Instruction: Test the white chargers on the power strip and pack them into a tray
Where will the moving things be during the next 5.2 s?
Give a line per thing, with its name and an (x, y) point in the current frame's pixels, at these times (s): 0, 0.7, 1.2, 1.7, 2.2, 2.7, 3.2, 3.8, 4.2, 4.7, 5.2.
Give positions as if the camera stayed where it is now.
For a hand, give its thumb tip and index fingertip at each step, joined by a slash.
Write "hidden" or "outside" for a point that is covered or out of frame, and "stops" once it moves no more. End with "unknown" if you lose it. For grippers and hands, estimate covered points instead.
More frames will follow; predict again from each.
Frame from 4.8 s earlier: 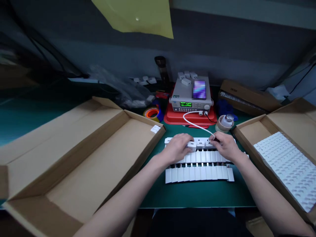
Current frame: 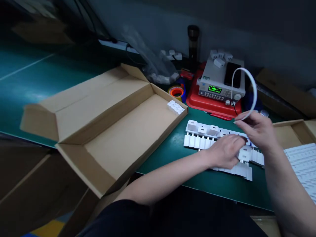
white USB test cable: (240, 100) (200, 88) (202, 85) (197, 85) (202, 86) (202, 88) (198, 89) (201, 86) (201, 86) (223, 94) (209, 104)
pair of white chargers: (245, 153) (160, 100) (166, 99) (169, 101) stops
pair of white chargers: (197, 128) (197, 128) (197, 128) (197, 128) (197, 128) (197, 128) (197, 128) (199, 127) (198, 129) (202, 130) (177, 106)
pair of white chargers: (247, 172) hidden hidden (247, 171) (248, 173) (250, 138) (234, 137) (236, 137) (235, 136) hidden hidden
left hand: (238, 155)/(245, 148) (161, 106)/(158, 99) (175, 114)/(180, 106) (197, 124)/(197, 126) (207, 127)/(206, 127) (205, 126)/(200, 129) (205, 125)/(200, 127) (198, 130)/(200, 124) (196, 134)/(199, 126) (200, 138)/(203, 128) (182, 116)/(181, 99)

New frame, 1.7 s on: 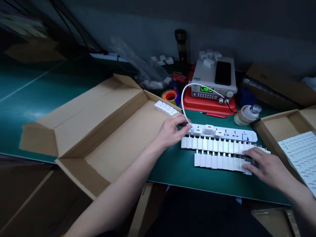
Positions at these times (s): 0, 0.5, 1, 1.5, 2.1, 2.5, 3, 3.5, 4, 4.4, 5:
white USB test cable: (188, 86) (193, 87) (193, 89) (189, 90) (192, 87) (192, 87) (214, 93) (202, 104) (200, 104) (198, 104) (199, 109)
pair of white chargers: (194, 130) (194, 130) (194, 130) (194, 130) (194, 128) (194, 130) (198, 130) (169, 109) (153, 101) (155, 102) (155, 102)
pair of white chargers: (245, 166) (247, 168) (245, 133) (230, 134) (233, 134) (231, 133) hidden hidden hidden hidden hidden
pair of white chargers: (187, 143) (187, 143) (187, 143) (187, 143) (187, 143) (187, 143) (187, 143) (187, 143) (187, 143) (187, 143) (189, 131)
left hand: (191, 125)/(191, 127) (201, 127)/(201, 127) (200, 126)/(195, 129) (200, 125)/(195, 128) (194, 131)/(195, 124) (192, 135)/(194, 127) (197, 138)/(199, 128) (174, 119)/(173, 102) (155, 108)/(154, 102) (181, 142)/(184, 130) (187, 137)/(192, 132)
right hand: (242, 162)/(242, 152) (244, 174)/(243, 160) (243, 140)/(240, 135) (231, 137)/(228, 134) (237, 135)/(232, 130) (227, 136)/(223, 125) (210, 122)/(210, 122) (211, 128)/(210, 130) (211, 125)/(209, 127) (211, 126)/(209, 128) (223, 130)/(221, 133)

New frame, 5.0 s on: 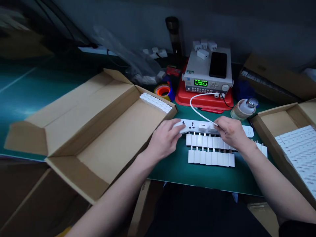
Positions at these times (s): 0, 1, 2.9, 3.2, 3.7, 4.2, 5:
white USB test cable: (192, 104) (214, 102) (245, 81) (222, 102) stops
pair of white chargers: (207, 128) (207, 126) (138, 94) stops
pair of white chargers: (194, 157) (194, 157) (194, 157) (195, 156) (204, 133) (218, 128) (217, 128)
left hand: (179, 134)/(185, 129) (198, 130)/(203, 119) (151, 100)/(155, 96) (199, 162)/(197, 150) (198, 141)/(207, 135) (207, 126)/(214, 128) (203, 129)/(212, 119)
right hand: (217, 126)/(215, 129) (226, 123)/(225, 125) (240, 126)/(240, 126) (239, 130)/(238, 132) stops

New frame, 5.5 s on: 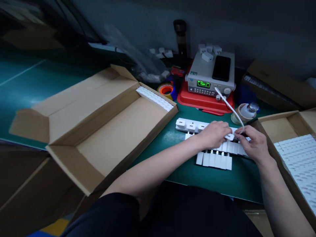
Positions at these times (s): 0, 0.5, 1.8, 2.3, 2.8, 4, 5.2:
white USB test cable: (229, 106) (230, 72) (184, 78) (184, 88) (187, 87) (185, 85) (192, 99)
pair of white chargers: (230, 135) (230, 150) (163, 112) stops
pair of white chargers: (186, 125) (186, 125) (186, 125) (186, 125) (186, 125) (192, 126) (154, 107)
pair of white chargers: (226, 163) (226, 163) (226, 163) (227, 164) (233, 134) hidden hidden
left hand: (226, 139)/(231, 134) (224, 152)/(230, 144) (180, 120)/(183, 115) (191, 124)/(193, 125) (191, 124)/(193, 125) (191, 133)/(193, 122) (154, 114)/(155, 107)
right hand: (237, 134)/(236, 135) (214, 119)/(215, 116) (198, 128)/(194, 119) (218, 167)/(221, 157) (233, 142)/(231, 136) (205, 129)/(202, 117) (202, 124)/(200, 126)

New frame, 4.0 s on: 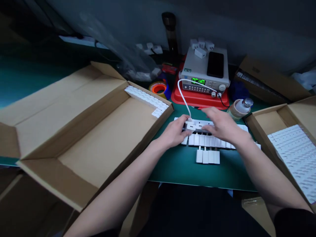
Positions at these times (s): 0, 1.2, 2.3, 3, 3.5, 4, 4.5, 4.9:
white USB test cable: (180, 82) (189, 97) (194, 102) (195, 108) (214, 101) (214, 98) (215, 98) (246, 80)
pair of white chargers: (190, 124) (147, 107) (150, 108) stops
pair of white chargers: (188, 140) (188, 140) (186, 123) (187, 124) (183, 124) stops
left hand: (189, 132)/(190, 120) (148, 115)/(149, 108) (181, 127)/(188, 125) (175, 124)/(185, 119) (175, 125)/(186, 116) (195, 129)/(199, 118) (206, 132)/(210, 122) (204, 139)/(204, 127)
right hand: (204, 127)/(200, 115) (200, 122)/(199, 124) (214, 123)/(212, 126) (225, 127)/(222, 128) (225, 125)/(225, 127) (220, 127)/(224, 129) (224, 127)/(224, 130) (238, 125)/(237, 126)

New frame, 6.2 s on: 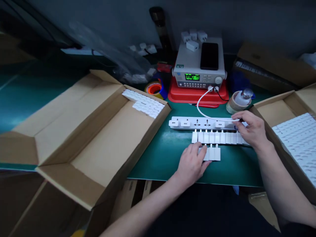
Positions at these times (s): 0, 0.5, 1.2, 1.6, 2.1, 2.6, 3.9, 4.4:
white USB test cable: (199, 110) (198, 109) (197, 108) (197, 108) (199, 108) (231, 70) (162, 79) (165, 77)
pair of white chargers: (225, 124) (225, 124) (225, 124) (225, 124) (226, 124) (232, 137) (125, 102) (125, 102)
pair of white chargers: (203, 153) (196, 133) (210, 123) (207, 122) (197, 123) stops
left hand: (207, 161)/(207, 147) (195, 141)/(201, 134) (206, 125)/(211, 123) (194, 124)/(201, 120) (220, 127)/(222, 125) (225, 136)/(232, 130) (164, 117)/(165, 108) (181, 118)/(184, 116)
right hand: (235, 120)/(232, 121) (235, 121)/(233, 122) (234, 121)/(233, 122) (234, 121)/(233, 121) (235, 120)/(233, 121) (222, 108)/(223, 106) (186, 123)/(183, 117) (211, 162)/(206, 152)

